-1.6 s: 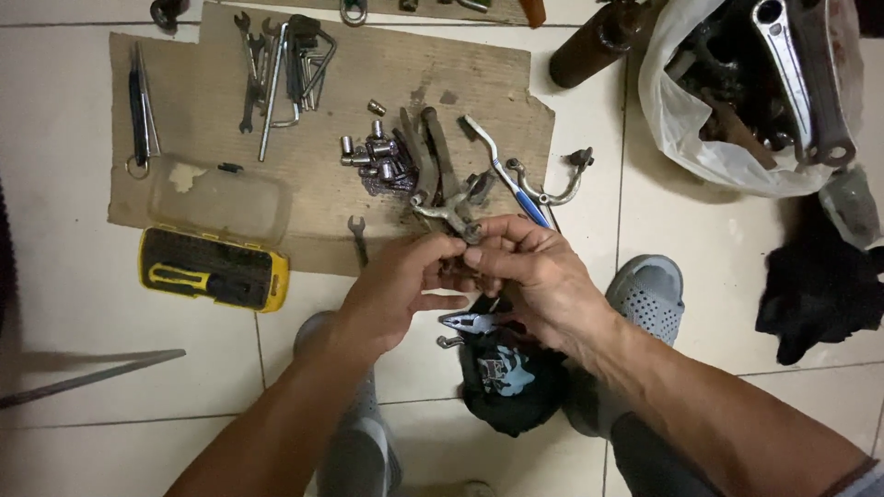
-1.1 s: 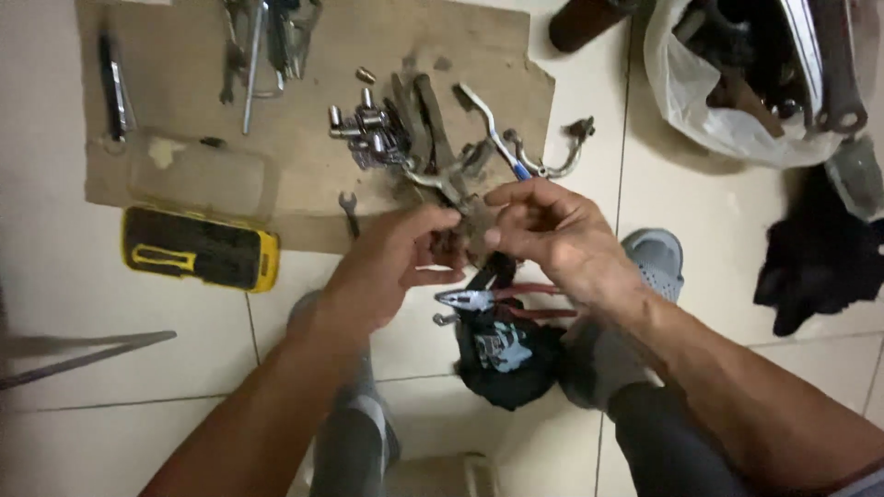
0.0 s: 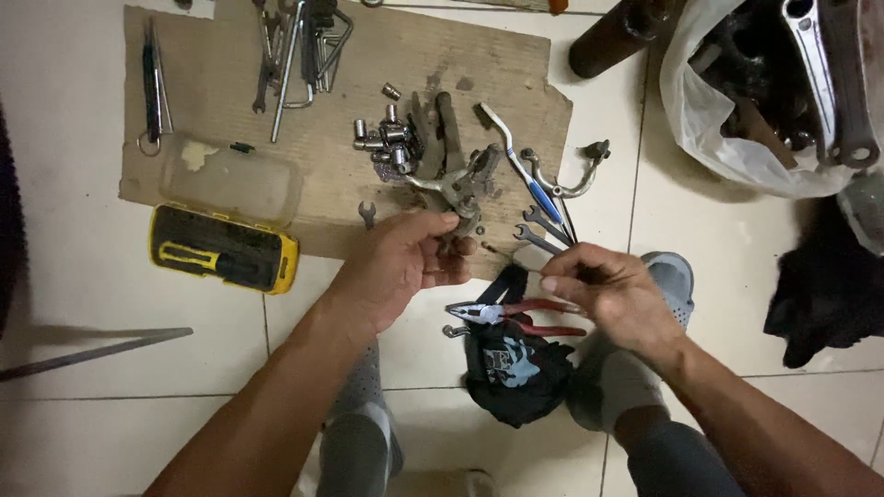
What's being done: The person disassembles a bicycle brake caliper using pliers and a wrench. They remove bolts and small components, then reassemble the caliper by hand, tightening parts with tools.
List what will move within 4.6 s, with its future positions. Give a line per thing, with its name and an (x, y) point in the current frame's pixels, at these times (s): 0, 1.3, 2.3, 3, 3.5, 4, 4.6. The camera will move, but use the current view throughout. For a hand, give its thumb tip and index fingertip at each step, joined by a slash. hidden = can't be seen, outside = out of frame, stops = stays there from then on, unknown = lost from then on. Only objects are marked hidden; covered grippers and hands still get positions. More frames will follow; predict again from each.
metal locking pliers: (446, 159) (449, 155) (430, 157) (405, 163) stops
silver brake caliper arm with pivot bolt: (442, 189) (443, 184) (399, 172) (349, 180) (352, 184) (350, 186) (355, 191)
coiled wire brake spring: (514, 260) (509, 235) (514, 233) (438, 253) (410, 210) (404, 203) (404, 217)
left hand: (453, 214)/(469, 233) (450, 214)/(474, 219) (402, 205)/(438, 201) (348, 204)/(378, 212) (351, 206)/(387, 214) (351, 204)/(388, 213) (358, 212)/(388, 217)
right hand: (544, 286)/(542, 277) (535, 264)/(539, 261) (553, 271)/(563, 266) (475, 253)/(476, 240) (431, 214)/(436, 201) (417, 198)/(422, 185) (413, 199)/(413, 183)

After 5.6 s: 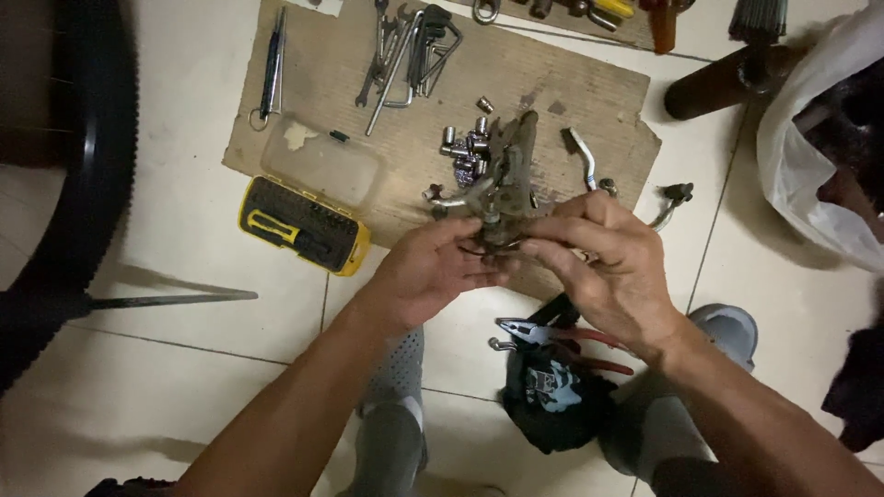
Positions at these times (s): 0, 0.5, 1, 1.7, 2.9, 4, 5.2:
metal locking pliers: (512, 179) (503, 188) (566, 206) (688, 201) hidden hidden hidden
silver brake caliper arm with pivot bolt: (470, 202) (460, 204) (504, 198) (687, 116) hidden hidden hidden
coiled wire brake spring: (497, 248) (534, 214) (605, 195) (732, 162) hidden hidden (604, 301)
left hand: (479, 215)/(503, 228) (473, 225)/(484, 221) (508, 220)/(524, 219) (727, 268)/(676, 111) unknown
right hand: (527, 243)/(523, 233) (539, 215)/(539, 210) (621, 180)/(617, 180) (744, 209)/(738, 192) unknown

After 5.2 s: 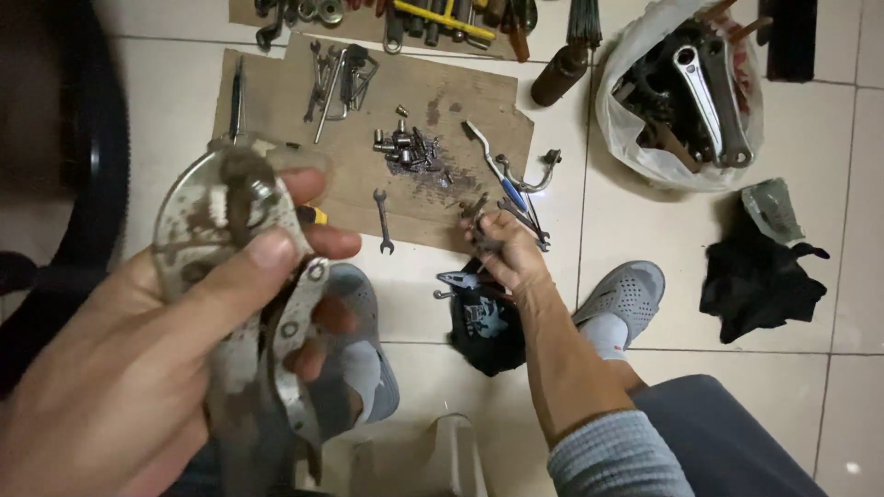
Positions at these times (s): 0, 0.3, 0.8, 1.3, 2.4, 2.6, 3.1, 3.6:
metal locking pliers: (251, 311) (216, 303) (260, 319) (323, 490) hidden hidden hidden hidden
coiled wire brake spring: (477, 221) (447, 244) (457, 247) (522, 209) hidden hidden hidden hidden
left hand: (279, 235)/(326, 178) (250, 250)/(292, 189) (273, 241)/(321, 175) (239, 308)/(478, 278) unknown
right hand: (480, 223)/(489, 225) (453, 256)/(459, 259) (457, 264)/(464, 266) (534, 221)/(544, 187) unknown

